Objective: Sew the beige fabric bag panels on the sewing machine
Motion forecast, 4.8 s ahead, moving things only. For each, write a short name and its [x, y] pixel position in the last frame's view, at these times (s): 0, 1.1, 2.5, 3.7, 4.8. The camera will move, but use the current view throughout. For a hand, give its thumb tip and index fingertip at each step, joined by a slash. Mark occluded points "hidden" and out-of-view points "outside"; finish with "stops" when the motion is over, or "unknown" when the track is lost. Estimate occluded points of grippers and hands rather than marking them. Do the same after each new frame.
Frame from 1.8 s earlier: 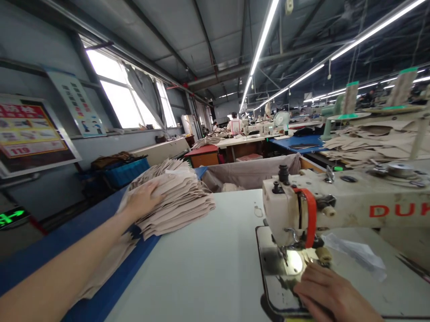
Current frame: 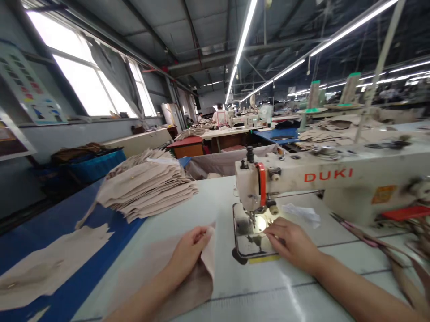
beige fabric panel: [168, 277] [197, 254] [196, 259] [198, 259] [200, 256]
white label: hidden [297, 208] [238, 245] [231, 239] [231, 239]
left hand: [213, 231]/[214, 239] [234, 268]/[241, 241] [226, 247]/[236, 249] [238, 247]/[248, 248] [235, 245]/[248, 247]
right hand: [268, 234]/[266, 243] [316, 212]/[313, 217] [253, 249]/[250, 253] [255, 297]/[246, 277] [255, 298]/[247, 278]

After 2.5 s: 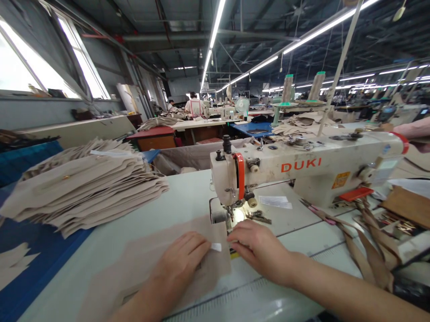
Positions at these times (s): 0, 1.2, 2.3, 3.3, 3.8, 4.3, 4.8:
beige fabric panel: [161, 273] [168, 267] [171, 263] [178, 247] [182, 238] [183, 237] [184, 234]
white label: [214, 246] [206, 239] [207, 239] [213, 228] [213, 222] [214, 222] [214, 216]
left hand: [199, 250]/[212, 250] [214, 246]/[225, 245] [210, 245]/[224, 245] [228, 243]/[232, 229] [227, 236]/[234, 223] [227, 235]/[233, 223] [225, 228]/[230, 216]
right hand: [230, 246]/[227, 252] [232, 298]/[223, 278] [232, 299]/[224, 279] [237, 235]/[237, 237] [236, 229]/[237, 231] [237, 229]/[237, 232] [237, 229]/[239, 234]

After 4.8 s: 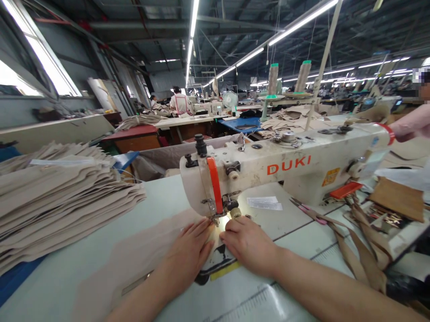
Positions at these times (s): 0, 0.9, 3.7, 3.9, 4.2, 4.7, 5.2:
beige fabric panel: [155, 261] hidden [6, 191] stops
beige fabric panel: hidden hidden hidden hidden hidden outside [132, 302]
right hand: [223, 241]/[226, 246] [222, 261]/[218, 270] [220, 269]/[217, 273] [220, 267]/[217, 274] [221, 268]/[217, 273] [239, 259]/[242, 269] [278, 205]/[278, 210]

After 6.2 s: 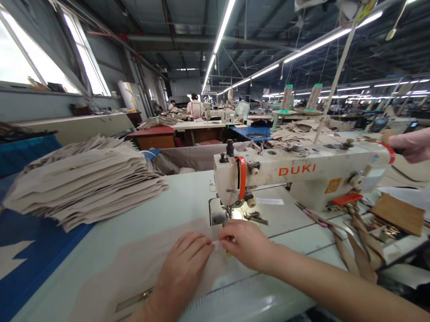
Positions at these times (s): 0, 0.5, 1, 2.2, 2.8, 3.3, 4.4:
beige fabric panel: [151, 273] [158, 264] [163, 258] [169, 255] [168, 257] [165, 260] [182, 233]
white label: [215, 243] [212, 240] [211, 237] [206, 240] [208, 241] [205, 240] [216, 217]
left hand: [207, 249]/[214, 247] [212, 244]/[218, 250] [214, 239]/[219, 250] [208, 246]/[223, 249] [212, 244]/[224, 250] [217, 258]/[224, 245] [225, 233]/[232, 223]
right hand: [223, 241]/[221, 245] [224, 289]/[220, 276] [225, 276]/[223, 274] [225, 277]/[221, 274] [229, 279]/[221, 277] [227, 248]/[227, 249] [235, 227]/[236, 232]

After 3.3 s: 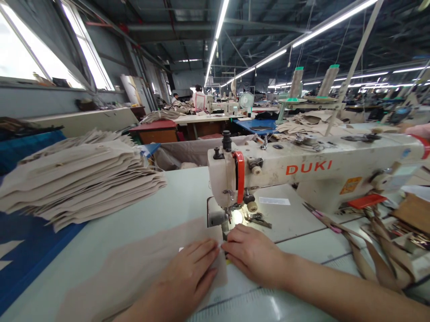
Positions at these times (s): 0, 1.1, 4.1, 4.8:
beige fabric panel: [151, 273] [170, 244] [72, 162] [72, 162]
beige fabric panel: [8, 250] hidden outside [103, 291]
white label: [199, 248] [212, 222] hidden hidden
left hand: [214, 266]/[223, 250] [224, 237]/[233, 225] outside [167, 269]/[167, 284]
right hand: [226, 254]/[226, 254] [235, 230]/[237, 234] unknown

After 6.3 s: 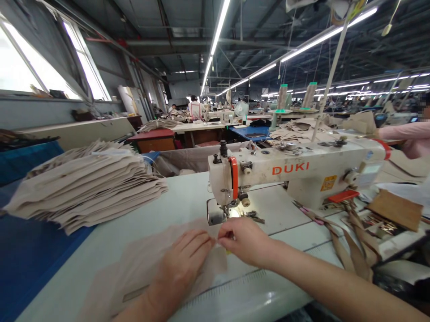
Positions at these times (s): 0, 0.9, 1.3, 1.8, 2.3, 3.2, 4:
beige fabric panel: [158, 268] [159, 266] [163, 261] [161, 259] [162, 263] [174, 239] [173, 235]
white label: [215, 241] [206, 235] [203, 237] [202, 239] [204, 240] [212, 220] [212, 216]
left hand: [205, 250]/[216, 244] [209, 248]/[220, 249] [211, 248]/[222, 249] [210, 247]/[222, 248] [211, 251]/[222, 248] [222, 232]/[230, 223] [221, 227]/[227, 220]
right hand: [221, 241]/[219, 244] [224, 303]/[216, 277] [223, 304]/[217, 278] [225, 293]/[219, 277] [228, 249]/[227, 250] [232, 226]/[234, 230] [233, 228]/[235, 231]

